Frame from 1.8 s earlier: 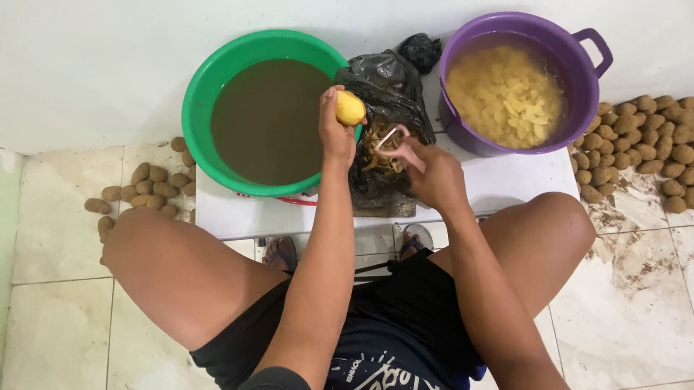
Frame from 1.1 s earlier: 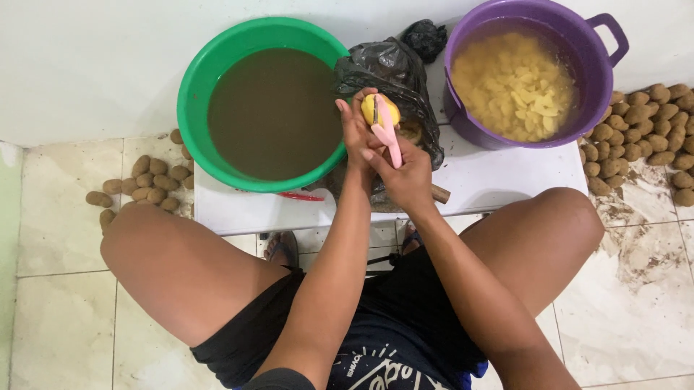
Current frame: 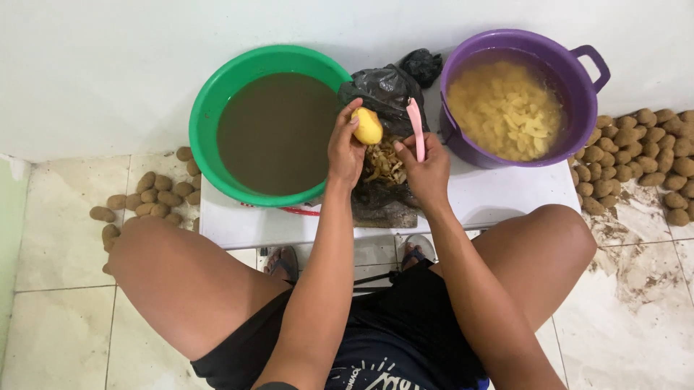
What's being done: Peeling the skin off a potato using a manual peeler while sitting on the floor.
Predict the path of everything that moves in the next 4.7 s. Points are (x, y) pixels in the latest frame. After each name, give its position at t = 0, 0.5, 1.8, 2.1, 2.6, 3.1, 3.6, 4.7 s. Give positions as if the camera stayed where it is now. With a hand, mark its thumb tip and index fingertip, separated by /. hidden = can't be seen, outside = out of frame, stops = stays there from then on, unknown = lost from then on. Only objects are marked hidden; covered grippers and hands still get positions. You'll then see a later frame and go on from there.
pink Y-shaped peeler: (416, 128) (393, 138) (379, 144) stops
left hand: (354, 120)/(361, 99) (351, 115)/(373, 108) (354, 115)/(376, 124) (351, 115)/(372, 121) (351, 115)/(373, 120) (351, 116)/(372, 120) (350, 116)/(371, 120) (346, 113)/(365, 116)
right hand: (398, 144)/(405, 147) (398, 157)/(409, 137) (381, 161)/(379, 136) (379, 162)/(377, 136) (379, 161)/(379, 133) (379, 164)/(379, 136) (379, 164)/(380, 134) (377, 168)/(378, 140)

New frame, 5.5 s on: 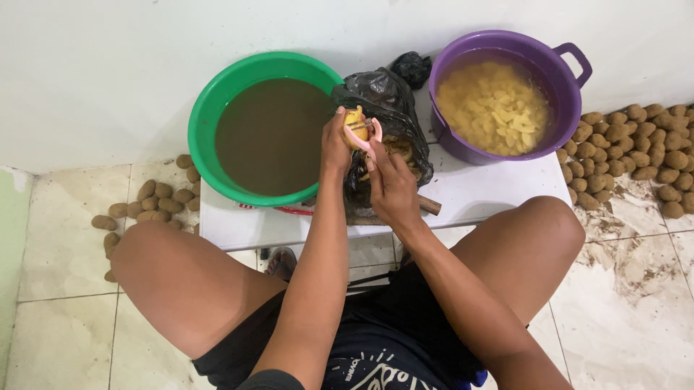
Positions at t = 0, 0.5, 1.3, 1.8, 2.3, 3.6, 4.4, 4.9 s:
pink Y-shaped peeler: (368, 145) (372, 143) (370, 143) (374, 148) (395, 151) (405, 145) (377, 140) (371, 145)
left hand: (344, 108)/(365, 118) (343, 110)/(363, 124) (339, 109)/(362, 121) (335, 103)/(351, 114) (363, 113)/(357, 117) (373, 126)/(371, 121) (352, 112)/(368, 118) (347, 114)/(365, 120)
right hand: (374, 162)/(372, 135) (374, 162)/(374, 136) (375, 160)/(373, 134) (384, 164)/(379, 141) (409, 166)/(399, 141) (413, 162)/(411, 135) (383, 159)/(384, 134) (375, 165)/(376, 136)

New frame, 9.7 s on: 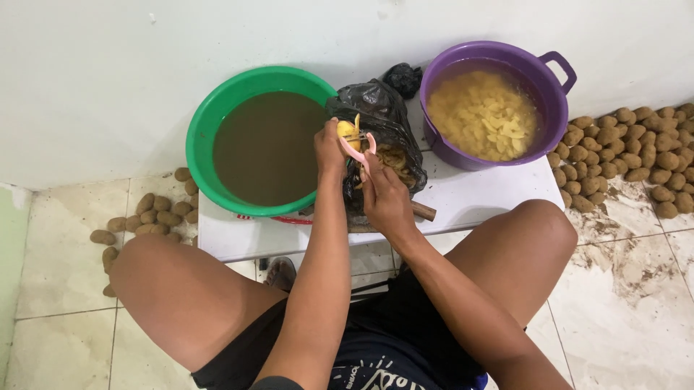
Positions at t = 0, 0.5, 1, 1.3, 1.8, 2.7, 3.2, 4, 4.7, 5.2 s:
pink Y-shaped peeler: (362, 157) (364, 161) (365, 163) (364, 172) (396, 165) (397, 158) (376, 143) (361, 151) (360, 155) (372, 158)
left hand: (334, 119)/(349, 127) (332, 117)/(344, 127) (332, 118)/(343, 126) (328, 115)/(340, 125) (327, 117)/(338, 119) (331, 113)/(352, 130) (337, 115)/(355, 127) (335, 117)/(355, 129) (329, 117)/(351, 126) (318, 114)/(341, 122)
right hand: (367, 175)/(366, 149) (371, 178)/(370, 154) (372, 179)/(370, 156) (371, 185)/(367, 165) (413, 182)/(401, 163) (418, 168)/(401, 151) (387, 160)/(383, 140) (370, 172)/(366, 145) (367, 174)/(364, 149) (380, 175)/(374, 158)

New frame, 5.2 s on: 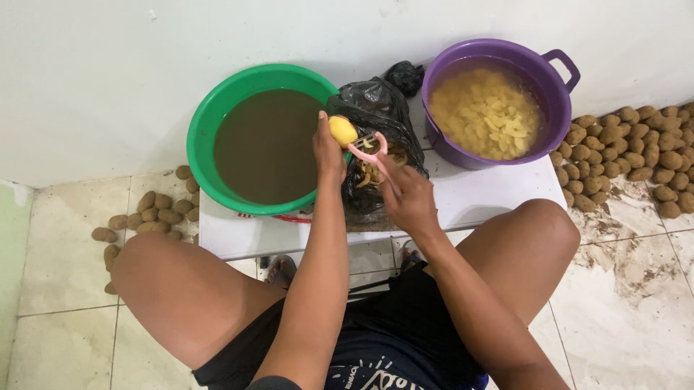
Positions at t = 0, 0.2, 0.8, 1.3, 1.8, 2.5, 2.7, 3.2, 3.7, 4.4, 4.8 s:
pink Y-shaped peeler: (374, 157) (390, 166) (375, 146) (366, 147) (363, 150) (362, 155) (363, 156) (371, 148) (369, 153) (381, 145) (368, 151)
left hand: (320, 113)/(344, 121) (330, 109)/(344, 113) (330, 115)/(351, 113) (331, 114)/(350, 112) (327, 113)/(344, 111) (326, 113)/(344, 112) (328, 112)/(345, 112) (346, 113)/(362, 123) (339, 113)/(357, 123) stops
right hand: (383, 175)/(377, 157) (403, 186)/(389, 164) (384, 164)/(381, 141) (374, 164)/(373, 137) (370, 170)/(369, 142) (369, 173)/(367, 148) (371, 174)/(370, 147) (380, 166)/(381, 139) (378, 170)/(376, 146) (390, 165)/(388, 137) (378, 165)/(372, 151)

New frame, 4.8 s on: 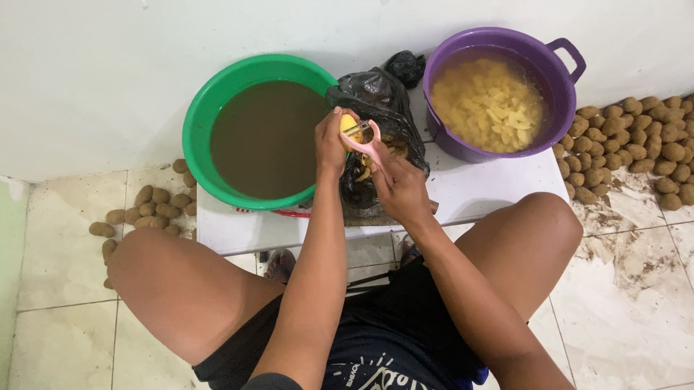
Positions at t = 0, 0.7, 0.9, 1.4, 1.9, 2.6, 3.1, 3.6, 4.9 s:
pink Y-shaped peeler: (368, 147) (365, 149) (363, 149) (366, 151) (384, 143) (364, 150) (361, 153) (373, 147) (367, 149)
left hand: (337, 109)/(355, 119) (331, 110)/(349, 117) (331, 110)/(351, 116) (323, 106)/(346, 110) (318, 106)/(345, 106) (327, 108)/(348, 116) (320, 107)/(343, 114) (327, 109)/(357, 109) (332, 110)/(350, 116)
right hand: (378, 162)/(372, 148) (375, 169)/(372, 141) (374, 168)/(370, 139) (377, 166)/(372, 143) (393, 159)/(392, 134) (372, 167)/(371, 141) (366, 172)/(366, 143) (376, 168)/(382, 141) (375, 169)/(376, 141)

